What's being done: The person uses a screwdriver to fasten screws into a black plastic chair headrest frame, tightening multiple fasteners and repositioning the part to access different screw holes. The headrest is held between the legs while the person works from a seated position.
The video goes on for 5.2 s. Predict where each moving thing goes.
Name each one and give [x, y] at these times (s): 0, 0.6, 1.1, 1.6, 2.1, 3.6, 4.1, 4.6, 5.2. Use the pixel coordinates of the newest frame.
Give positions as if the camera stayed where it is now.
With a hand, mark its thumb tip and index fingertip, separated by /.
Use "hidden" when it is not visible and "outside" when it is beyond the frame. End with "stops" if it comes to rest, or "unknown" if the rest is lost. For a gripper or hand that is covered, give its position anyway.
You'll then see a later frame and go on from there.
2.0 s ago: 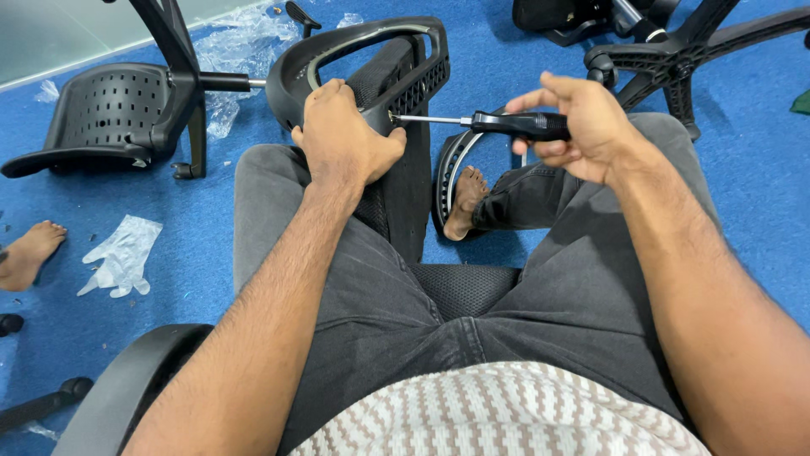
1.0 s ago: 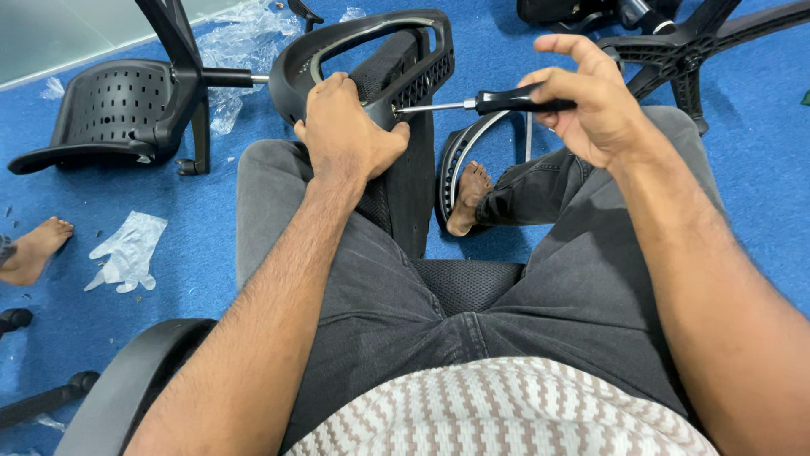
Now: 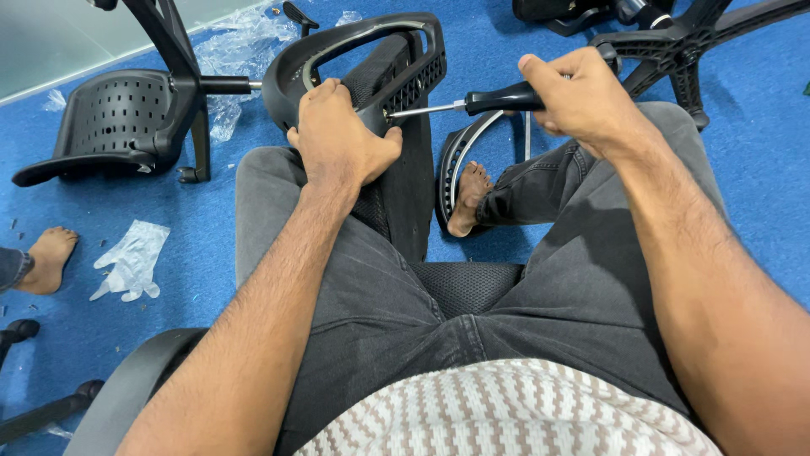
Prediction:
black-handled screwdriver: [491, 101] [485, 96] [485, 96] [489, 111] [489, 105] [487, 103] [486, 102] [487, 108] [538, 61]
left hand: [394, 134]/[340, 90] [392, 135]/[341, 96] [392, 133]/[337, 88] [395, 133]/[339, 88] [395, 134]/[340, 90] [393, 133]/[338, 91] [392, 134]/[338, 91] [393, 135]/[339, 93] [398, 115]/[345, 77]
right hand: [515, 57]/[541, 109] [520, 60]/[503, 64] [525, 71]/[524, 54] [520, 83]/[521, 90] [533, 65]/[524, 70] [522, 99]/[539, 54] [521, 77]/[527, 54] [519, 96]/[529, 56] [495, 79]/[515, 97]

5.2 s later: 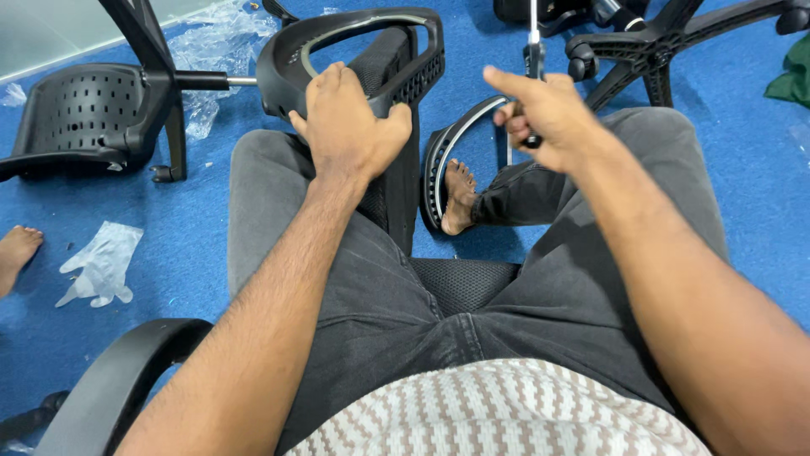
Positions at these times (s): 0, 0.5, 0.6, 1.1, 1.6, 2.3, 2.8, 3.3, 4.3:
black-handled screwdriver: [534, 61] [437, 83] [421, 78] [417, 71] [448, 70] [492, 64] [495, 52] [481, 75] [484, 85]
black plastic headrest frame with mesh pad: [357, 63] [371, 76] [357, 79] [346, 90] [374, 98] [408, 94] [418, 87] [397, 94] [405, 88]
left hand: [395, 110]/[341, 69] [320, 60]/[321, 79] [274, 53]/[271, 111] [321, 57]/[306, 67] [352, 39]/[273, 50] [396, 33]/[363, 51] [400, 22]/[333, 46] [389, 56]/[312, 83] [402, 46]/[355, 60]
right hand: [491, 77]/[511, 96] [403, 71]/[419, 106] [388, 77]/[408, 106] [397, 79]/[403, 112] [434, 84]/[424, 113] [469, 76]/[463, 115] [475, 61]/[471, 102] [466, 83]/[468, 125] [452, 121]/[460, 125]

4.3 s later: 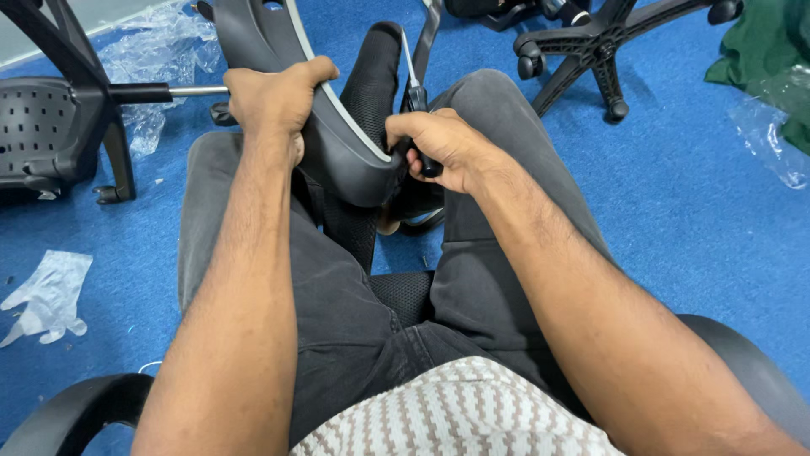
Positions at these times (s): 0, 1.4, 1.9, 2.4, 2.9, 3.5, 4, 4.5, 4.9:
black-handled screwdriver: [416, 101] [373, 127] [382, 130] [370, 129] [376, 128] [394, 78] [380, 115] [394, 111] [404, 151]
black plastic headrest frame with mesh pad: [339, 108] [293, 122] [295, 123] [292, 115] [307, 112] [317, 83] [328, 54] [324, 74] [329, 104]
left hand: [330, 66]/[288, 79] [279, 92]/[233, 100] [235, 79]/[239, 104] [310, 135]/[268, 111] [306, 129]/[284, 115] [287, 51]/[284, 59] [278, 13]/[276, 43] [287, 43]/[285, 62] [308, 83]/[310, 90]
right hand: [389, 138]/[397, 141] [347, 165]/[364, 166] [349, 167]/[364, 163] [358, 139]/[356, 161] [359, 148]/[361, 166] [366, 79]/[367, 114] [333, 131]/[358, 128] [356, 138]/[372, 142] [382, 96]/[398, 126]

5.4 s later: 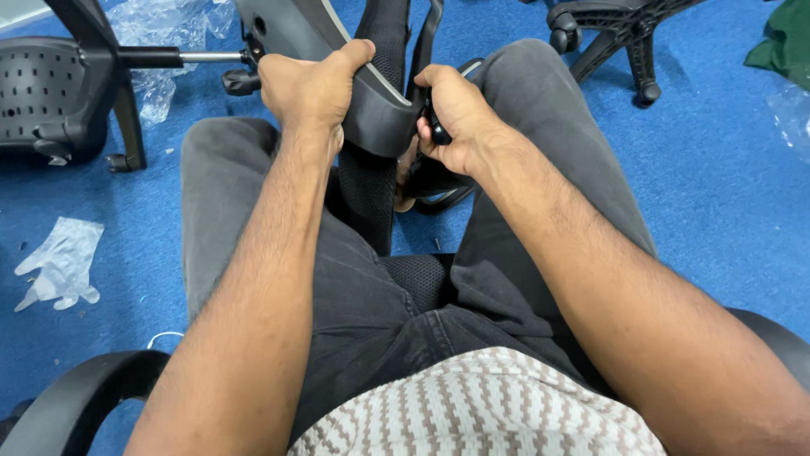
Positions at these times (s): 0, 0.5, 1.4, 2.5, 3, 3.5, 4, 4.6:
black-handled screwdriver: [435, 124] [439, 52] [447, 18] [443, 44] [407, 68] [401, 59] [397, 66] [398, 68]
black plastic headrest frame with mesh pad: [361, 79] [361, 60] [359, 38] [326, 56] [327, 69] [323, 71] stops
left hand: [364, 47]/[344, 74] [359, 39]/[326, 68] [360, 23]/[340, 45] [298, 48]/[295, 55] [298, 46]/[292, 54] [295, 44]/[291, 55] [307, 52]/[294, 60] [310, 64]/[304, 79]
right hand: [420, 78]/[416, 97] [415, 66]/[424, 92] [423, 45]/[438, 58] [428, 65]/[431, 91] [380, 91]/[390, 107] [378, 99]/[386, 98] [386, 94]/[378, 106] [384, 88]/[386, 110]

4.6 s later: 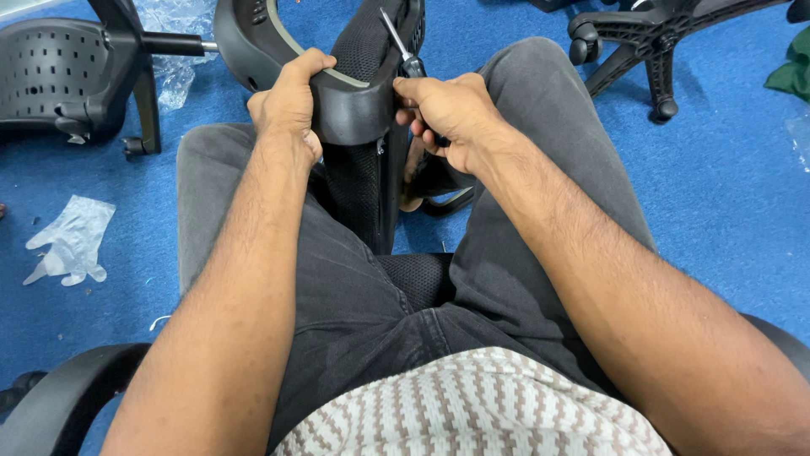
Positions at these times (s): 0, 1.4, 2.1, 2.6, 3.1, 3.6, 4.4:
black-handled screwdriver: [414, 68] [462, 47] [491, 55] [488, 58] [489, 56] [475, 61] [472, 60]
black plastic headrest frame with mesh pad: [332, 68] [312, 66] [316, 62] [316, 62] [315, 62] [310, 61] [306, 62]
left hand: [325, 61]/[318, 75] [305, 60]/[301, 75] [305, 60]/[293, 77] [307, 61]/[299, 74] [306, 60]/[298, 74] [299, 60]/[294, 74] [294, 58]/[290, 72]
right hand: [399, 88]/[399, 110] [478, 57]/[481, 39] [526, 24]/[535, 32] [523, 26]/[531, 33] [524, 26]/[531, 33] [510, 26]/[512, 32] [512, 30]/outside

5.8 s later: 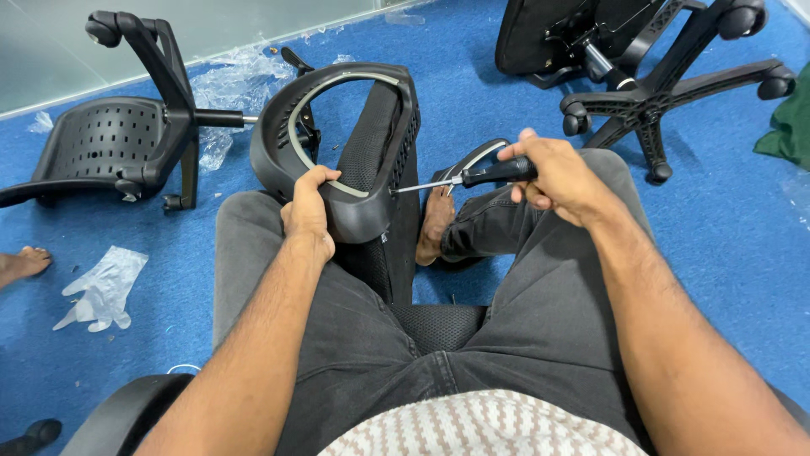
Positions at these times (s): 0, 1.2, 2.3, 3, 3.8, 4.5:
right hand: [516, 128]/[490, 150] [519, 154]/[508, 148] [519, 128]/[515, 123] [523, 151]/[522, 125] [517, 159]/[515, 133] [509, 139]/[497, 131]

